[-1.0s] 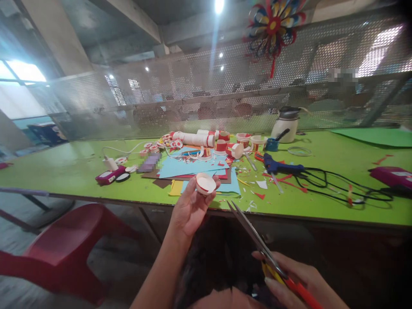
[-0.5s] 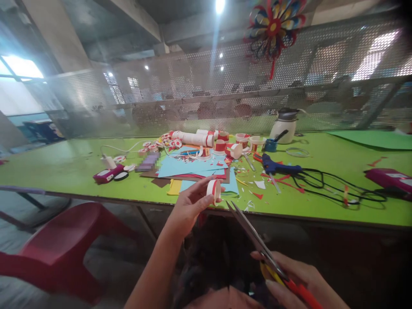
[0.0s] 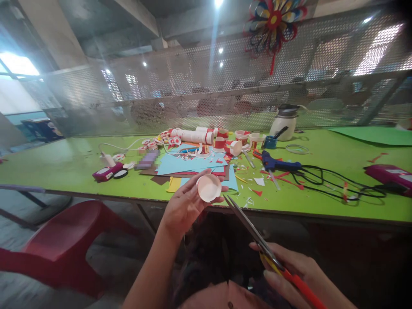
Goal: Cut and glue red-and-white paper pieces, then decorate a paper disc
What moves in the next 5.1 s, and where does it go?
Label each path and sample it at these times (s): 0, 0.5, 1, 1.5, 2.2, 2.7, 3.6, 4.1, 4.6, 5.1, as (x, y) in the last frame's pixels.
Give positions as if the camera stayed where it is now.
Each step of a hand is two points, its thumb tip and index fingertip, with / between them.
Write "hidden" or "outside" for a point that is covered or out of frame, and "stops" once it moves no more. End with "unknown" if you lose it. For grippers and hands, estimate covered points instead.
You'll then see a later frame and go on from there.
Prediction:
red-and-white paper cup base: (209, 188) (206, 185) (213, 185) (219, 187) (218, 189) (218, 188) (218, 187) (217, 187) (217, 188) (214, 189)
large red-and-yellow-handled scissors: (270, 256) (265, 252) (260, 254) (259, 249) (261, 251) (262, 251) (264, 253) (264, 253) (263, 254) (266, 259)
left hand: (201, 186)/(209, 170) (196, 180)/(207, 166) (203, 181)/(214, 167) (211, 186)/(221, 173) (212, 187)/(222, 176) (211, 188)/(221, 177) (212, 189)/(221, 178) (212, 190)/(220, 179) (212, 191)/(221, 181) (207, 190)/(216, 177)
right hand: (264, 270)/(251, 250) (258, 268)/(244, 245) (250, 261)/(241, 242) (249, 256)/(242, 238) (250, 256)/(243, 240) (251, 257)/(242, 240) (252, 259)/(243, 249) (250, 257)/(242, 249) (250, 257)/(243, 252) (251, 261)/(242, 251)

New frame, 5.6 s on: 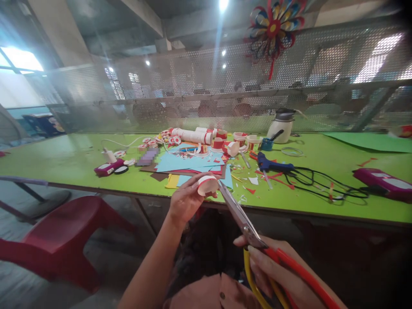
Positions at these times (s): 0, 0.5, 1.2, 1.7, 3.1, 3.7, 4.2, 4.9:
red-and-white paper cup base: (208, 185) (208, 183) (210, 186) (211, 187) (213, 188) (212, 188) (216, 186) (217, 189)
left hand: (199, 183)/(210, 175) (200, 179)/(209, 172) (203, 183)/(215, 176) (203, 184)/(215, 177) (205, 185)/(216, 178) (206, 185)/(216, 177) (214, 194)/(216, 176) (218, 200)/(216, 179)
right hand: (251, 247)/(237, 242) (249, 242)/(236, 241) (247, 242)/(233, 242) (246, 243)/(235, 245) (246, 245)/(235, 247) (251, 249)/(237, 242) (240, 247)/(235, 236) (241, 249)/(235, 236)

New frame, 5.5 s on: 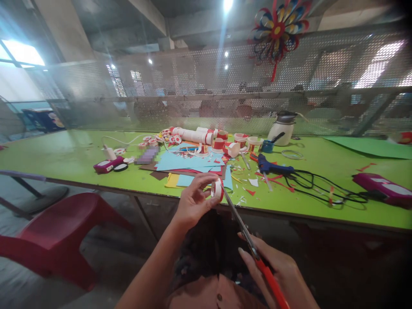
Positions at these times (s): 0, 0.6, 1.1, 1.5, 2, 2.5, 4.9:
red-and-white paper cup base: (218, 191) (217, 190) (214, 193) (207, 190) (223, 200) (232, 213) (215, 195)
large red-and-yellow-handled scissors: (254, 251) (254, 251) (258, 254) (269, 253) (268, 206) (271, 206) (284, 259)
left hand: (219, 201)/(218, 182) (218, 200)/(218, 181) (212, 202)/(217, 182) (203, 198)/(211, 181) (221, 211)/(226, 186) (230, 225)/(241, 203) (209, 179)/(221, 192)
right hand: (242, 250)/(236, 240) (242, 256)/(235, 243) (247, 259)/(237, 248) (259, 261)/(250, 245) (252, 217)/(247, 202) (249, 210)/(249, 195) (292, 261)/(264, 272)

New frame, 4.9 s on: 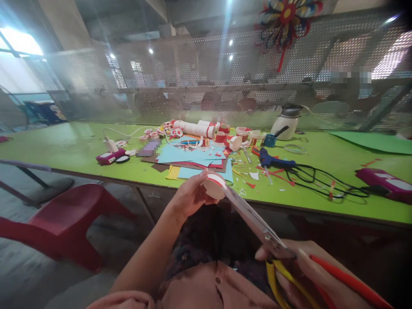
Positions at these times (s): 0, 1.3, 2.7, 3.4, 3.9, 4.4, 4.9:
large red-and-yellow-handled scissors: (281, 248) (272, 243) hidden (273, 243) (272, 248) (270, 253) (270, 252)
left hand: (210, 170)/(221, 184) (208, 174)/(221, 183) (210, 174)/(223, 185) (210, 174)/(223, 183) (207, 174)/(221, 179) (203, 178)/(218, 173) (210, 183)/(220, 173)
right hand: (288, 249)/(261, 260) (275, 242)/(253, 249) unknown

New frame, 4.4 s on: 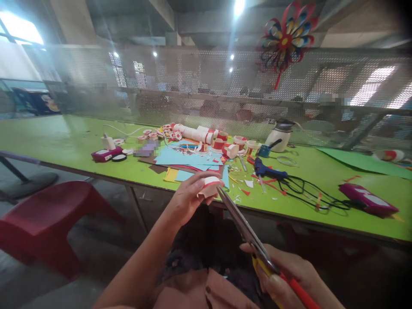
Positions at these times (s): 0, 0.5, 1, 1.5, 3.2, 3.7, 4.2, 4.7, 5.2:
red-and-white paper cup base: (210, 187) (215, 186) (213, 187) (209, 184) (209, 186) (222, 184) (222, 185) (225, 189) (226, 189)
large red-and-yellow-handled scissors: (265, 257) (264, 255) (265, 252) (271, 239) (269, 250) (269, 255) (264, 254) stops
left hand: (206, 181)/(219, 177) (212, 186)/(221, 178) (210, 185)/(220, 179) (206, 188)/(214, 172) (208, 190)/(210, 162) (223, 196)/(223, 172) (223, 198)/(225, 175) (223, 201)/(228, 178) (226, 204)/(229, 180)
right hand: (262, 274)/(241, 252) (259, 268)/(241, 249) (259, 262)/(243, 249) (260, 248)/(252, 229) (282, 252)/(251, 252) (264, 271)/(249, 241) (252, 263)/(248, 240) (252, 260)/(250, 235) (253, 259)/(250, 235)

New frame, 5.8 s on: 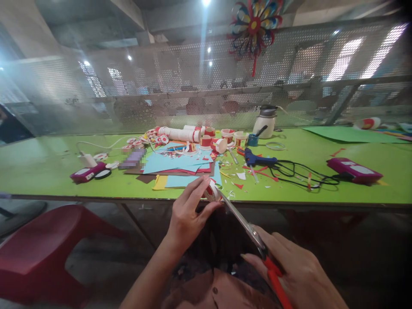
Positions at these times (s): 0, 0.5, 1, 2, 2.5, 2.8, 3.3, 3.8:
red-and-white paper cup base: (213, 190) (212, 190) (211, 191) (211, 191) (211, 191) (207, 191) (217, 201) (230, 214)
large red-and-yellow-handled scissors: (261, 246) (261, 246) (261, 246) (263, 246) (263, 248) (264, 245) (271, 216) (265, 204)
right hand: (251, 257)/(246, 236) (250, 257)/(245, 235) (250, 255)/(246, 235) (252, 258)/(246, 240) (252, 256)/(244, 242) (254, 253)/(247, 245) (256, 225)/(249, 206) (240, 211)/(240, 191)

